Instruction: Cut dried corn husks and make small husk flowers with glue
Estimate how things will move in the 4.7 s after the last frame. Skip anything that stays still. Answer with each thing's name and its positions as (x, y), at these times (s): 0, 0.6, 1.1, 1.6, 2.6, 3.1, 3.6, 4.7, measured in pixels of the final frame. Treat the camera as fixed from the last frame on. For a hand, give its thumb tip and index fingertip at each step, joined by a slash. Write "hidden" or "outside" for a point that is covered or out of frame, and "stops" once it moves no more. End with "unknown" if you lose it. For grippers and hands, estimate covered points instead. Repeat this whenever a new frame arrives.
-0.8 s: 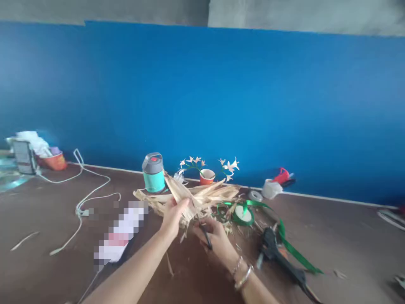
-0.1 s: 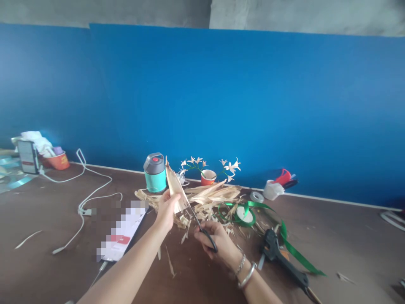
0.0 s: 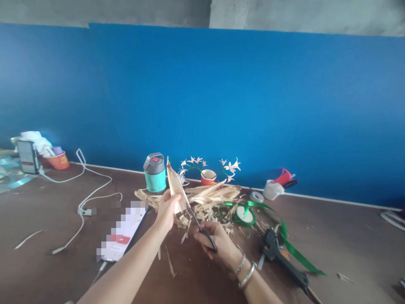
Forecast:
left hand: (181, 195)/(180, 190) (186, 199)/(186, 194) (186, 199)/(186, 195) (185, 194)/(182, 193) (187, 195)/(185, 198) stops

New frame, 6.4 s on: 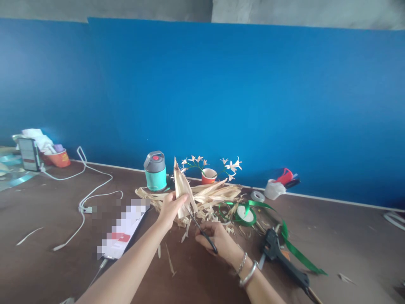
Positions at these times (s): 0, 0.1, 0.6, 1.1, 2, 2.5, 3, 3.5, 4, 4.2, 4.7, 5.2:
dried corn husk: (182, 188) (182, 188) (181, 187) (180, 189) (180, 191) (180, 192) (178, 194) (177, 196) (177, 195) (179, 192) (179, 186) (182, 188)
left hand: (188, 195)/(188, 194) (188, 195)/(187, 194) (188, 195)/(187, 195) (188, 195)/(186, 194) (188, 194)/(186, 196) (188, 195)/(186, 198) (187, 195)/(183, 203) (186, 196)/(182, 204) (188, 197)/(184, 202) (187, 196)/(185, 200) (185, 193)/(184, 191) (188, 196)/(186, 195)

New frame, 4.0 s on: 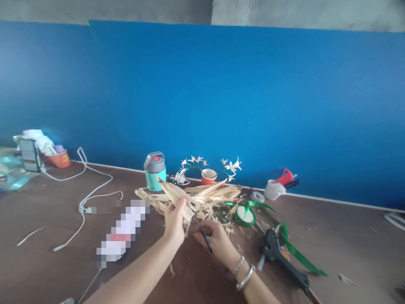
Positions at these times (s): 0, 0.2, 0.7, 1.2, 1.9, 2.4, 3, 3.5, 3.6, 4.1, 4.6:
dried corn husk: (177, 196) (178, 193) (179, 187) (182, 188) (183, 190) (176, 187) (173, 189) (180, 195) (181, 196) stops
left hand: (187, 198)/(183, 203) (187, 196)/(185, 200) (185, 193)/(183, 192) (187, 196)/(186, 195) (188, 198)/(186, 197) (182, 191)/(180, 192) (183, 190)/(179, 194) (185, 194)/(184, 206) (185, 195)/(186, 203) (187, 198)/(186, 199) (188, 199)/(187, 200)

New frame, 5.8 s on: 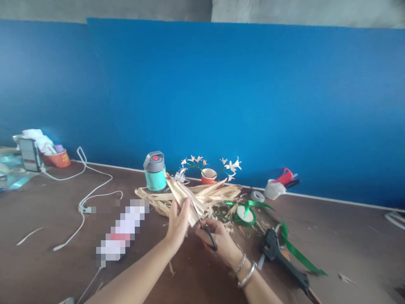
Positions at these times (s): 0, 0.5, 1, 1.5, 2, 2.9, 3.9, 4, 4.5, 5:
dried corn husk: (184, 196) (179, 193) (177, 188) (179, 187) (181, 188) stops
left hand: (188, 200)/(187, 198) (185, 195)/(184, 198) (180, 189)/(180, 186) (183, 192)/(183, 189) (184, 194)/(184, 190) (186, 196)/(185, 192) stops

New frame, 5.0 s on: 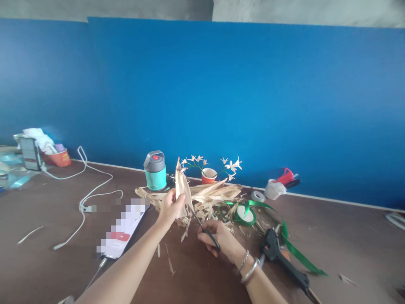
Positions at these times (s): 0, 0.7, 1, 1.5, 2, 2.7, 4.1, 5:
dried corn husk: (182, 189) (194, 195) (175, 189) (180, 205) (171, 199) (161, 194) (173, 200) (171, 201)
black-handled scissors: (203, 229) (210, 220) (216, 216) (207, 223) (213, 219) (211, 242) (197, 232) (197, 232)
left hand: (186, 196)/(185, 193) (195, 205)/(196, 198) (180, 191)/(177, 192) (189, 212)/(183, 206) (183, 209)/(182, 211) (171, 202)/(168, 210) (182, 211)/(179, 215) (182, 210)/(178, 216)
right hand: (197, 235)/(200, 236) (201, 223)/(205, 219) (207, 214)/(209, 213) (195, 228)/(201, 218) (202, 218)/(208, 215) (206, 252)/(213, 258) (190, 241)/(191, 238) (189, 239)/(191, 238)

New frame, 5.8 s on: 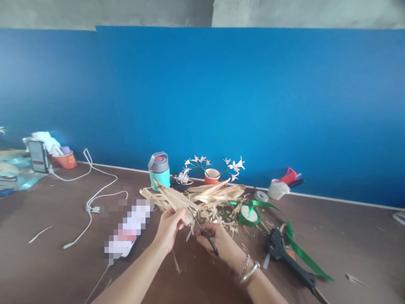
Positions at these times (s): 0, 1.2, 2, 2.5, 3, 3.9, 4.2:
right hand: (195, 240)/(198, 240) (203, 243)/(202, 244) (205, 245)/(204, 246) stops

